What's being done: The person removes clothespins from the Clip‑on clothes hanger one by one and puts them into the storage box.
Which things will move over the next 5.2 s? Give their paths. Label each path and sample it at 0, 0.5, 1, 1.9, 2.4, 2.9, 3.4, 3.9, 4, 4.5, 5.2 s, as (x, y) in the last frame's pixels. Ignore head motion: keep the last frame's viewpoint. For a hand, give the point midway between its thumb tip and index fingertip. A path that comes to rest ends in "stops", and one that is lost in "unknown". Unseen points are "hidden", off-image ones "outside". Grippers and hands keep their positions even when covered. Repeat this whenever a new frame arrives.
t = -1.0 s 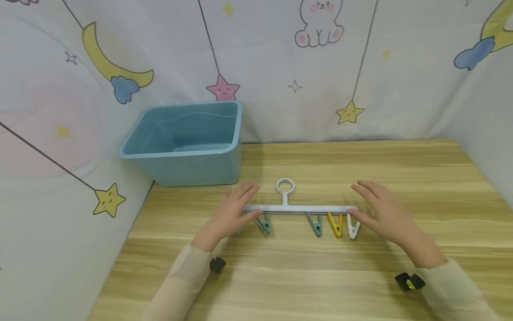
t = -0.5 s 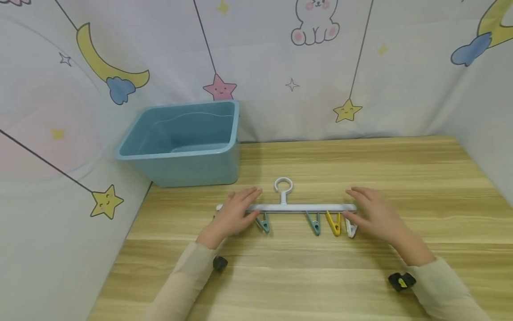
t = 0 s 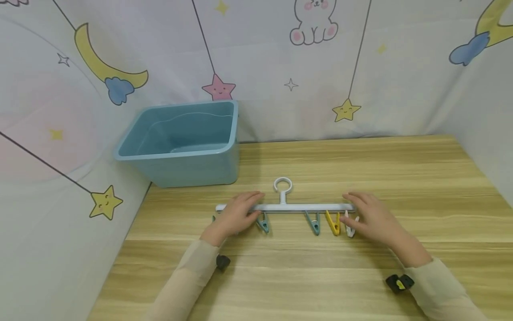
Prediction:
white clip-on clothes hanger: (283, 207) (283, 207) (284, 207) (283, 207) (281, 204) (283, 200) (282, 197) (277, 193) (275, 194) (273, 198) (270, 199)
white clothespin: (350, 226) (350, 226) (352, 222) (354, 222) (355, 219) (360, 211) (368, 206) (371, 203) (371, 204) (371, 208) (366, 215)
yellow clothespin: (334, 224) (334, 224) (334, 224) (335, 224) (334, 222) (329, 214) (334, 209) (335, 206) (334, 207) (333, 209) (330, 211)
teal clothespin: (313, 224) (313, 224) (313, 224) (313, 224) (311, 221) (305, 216) (308, 210) (306, 207) (305, 208) (303, 210) (300, 211)
left hand: (258, 202) (271, 201) (274, 204) (275, 206) (273, 203) (274, 200) (273, 197) (266, 194) (265, 195) (264, 198) (261, 201)
right hand: (336, 205) (339, 211) (340, 213) (343, 213) (344, 209) (351, 203) (359, 198) (358, 199) (357, 201) (356, 207) (352, 212)

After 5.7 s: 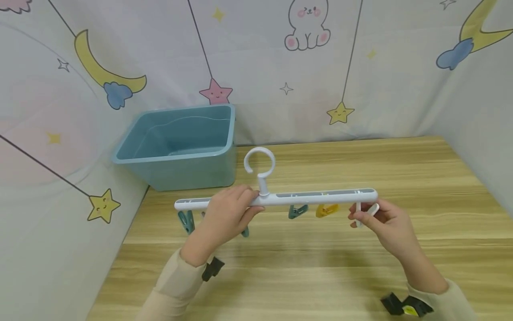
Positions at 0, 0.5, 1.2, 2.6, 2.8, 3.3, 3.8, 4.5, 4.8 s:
white clip-on clothes hanger: (265, 199) (264, 201) (264, 205) (261, 205) (261, 205) (262, 205) (264, 205) (242, 197) (227, 200)
white clothespin: (363, 213) (366, 216) (365, 230) (363, 222) (366, 220) (374, 213) (378, 212) (350, 200) (332, 178)
yellow clothespin: (325, 210) (328, 216) (327, 223) (325, 218) (325, 217) (325, 213) (328, 214) (306, 199) (293, 199)
teal clothespin: (297, 211) (297, 216) (296, 221) (295, 218) (294, 218) (296, 216) (298, 217) (276, 206) (263, 207)
left hand: (257, 201) (255, 207) (255, 208) (253, 208) (254, 208) (256, 208) (256, 209) (234, 202) (220, 206)
right hand: (348, 208) (350, 212) (353, 227) (347, 213) (348, 211) (352, 204) (359, 196) (334, 196) (318, 173)

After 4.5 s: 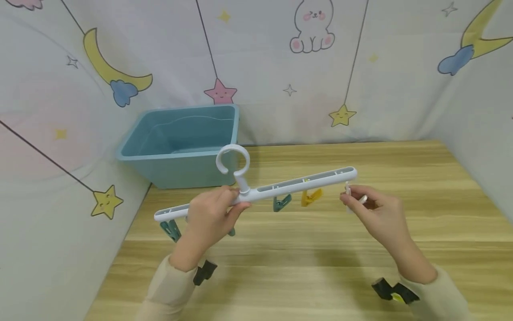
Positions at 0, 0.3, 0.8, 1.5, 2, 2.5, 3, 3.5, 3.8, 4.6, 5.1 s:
white clip-on clothes hanger: (247, 194) (232, 197) (226, 201) (207, 204) (183, 209) (183, 209) (183, 207) (183, 204) (187, 202) (207, 197) (222, 184)
white clothespin: (353, 200) (335, 178) (280, 139) (230, 132) (221, 139) hidden hidden hidden hidden hidden hidden
yellow clothespin: (310, 197) (297, 197) (293, 204) (275, 205) (252, 203) (251, 204) (251, 202) (253, 199) (257, 198) (273, 202) (288, 192)
teal clothespin: (281, 203) (268, 205) (262, 211) (245, 213) (222, 212) (222, 211) (223, 210) (223, 209) (227, 207) (243, 206) (255, 195)
left hand: (239, 199) (225, 202) (218, 208) (200, 210) (177, 213) (175, 214) (175, 214) (176, 210) (180, 209) (200, 203) (215, 189)
right hand: (337, 195) (321, 173) (267, 136) (223, 129) (218, 140) (218, 146) (225, 153) (257, 175) (259, 189) (261, 198) (275, 188)

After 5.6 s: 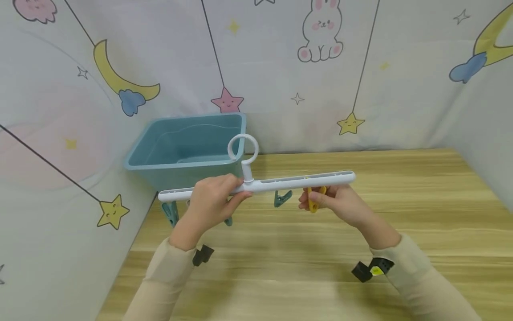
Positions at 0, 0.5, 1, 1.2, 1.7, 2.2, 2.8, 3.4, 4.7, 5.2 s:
white clip-on clothes hanger: (250, 185) (257, 181) (259, 181) (261, 182) (263, 182) (262, 183) (259, 189) (255, 189) (266, 198) (259, 194)
yellow clothespin: (314, 199) (323, 191) (326, 190) (330, 187) (331, 185) (333, 188) (332, 204) (325, 201) (334, 221) (330, 213)
teal clothespin: (281, 199) (287, 193) (291, 192) (292, 192) (293, 191) (292, 193) (292, 204) (287, 202) (300, 216) (292, 209)
left hand: (242, 191) (248, 187) (251, 186) (254, 186) (256, 188) (254, 188) (252, 194) (247, 194) (258, 201) (251, 199)
right hand: (300, 195) (305, 186) (308, 186) (312, 185) (317, 180) (315, 182) (317, 200) (311, 201) (329, 216) (319, 208)

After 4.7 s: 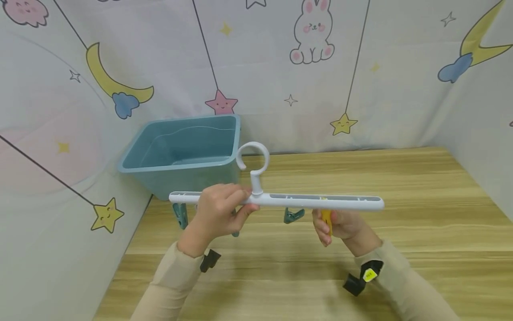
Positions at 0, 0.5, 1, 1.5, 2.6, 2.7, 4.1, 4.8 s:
yellow clothespin: (326, 219) (322, 212) (325, 201) (331, 194) (330, 192) (330, 192) (333, 199) (334, 210)
teal clothespin: (293, 216) (285, 209) (288, 204) (290, 202) (290, 199) (289, 200) (290, 208) (294, 210)
right hand: (321, 215) (311, 208) (308, 196) (313, 188) (314, 186) (311, 188) (312, 198) (322, 202)

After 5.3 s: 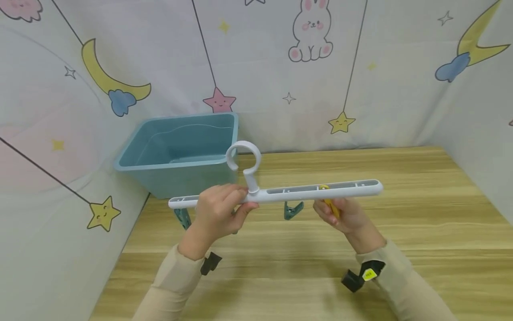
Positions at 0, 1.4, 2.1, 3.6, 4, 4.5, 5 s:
white clip-on clothes hanger: (256, 196) (234, 184) (229, 188) (236, 187) (240, 188) (246, 189) (250, 189)
yellow clothespin: (332, 208) (275, 154) (232, 138) hidden hidden hidden hidden
teal clothespin: (293, 211) (272, 195) (268, 199) (272, 199) (277, 201) (284, 199) (290, 198)
left hand: (248, 200) (228, 188) (223, 192) (229, 192) (234, 194) (239, 194) (243, 194)
right hand: (324, 203) (264, 158) (228, 138) (279, 188) (269, 198) (269, 198) (276, 199)

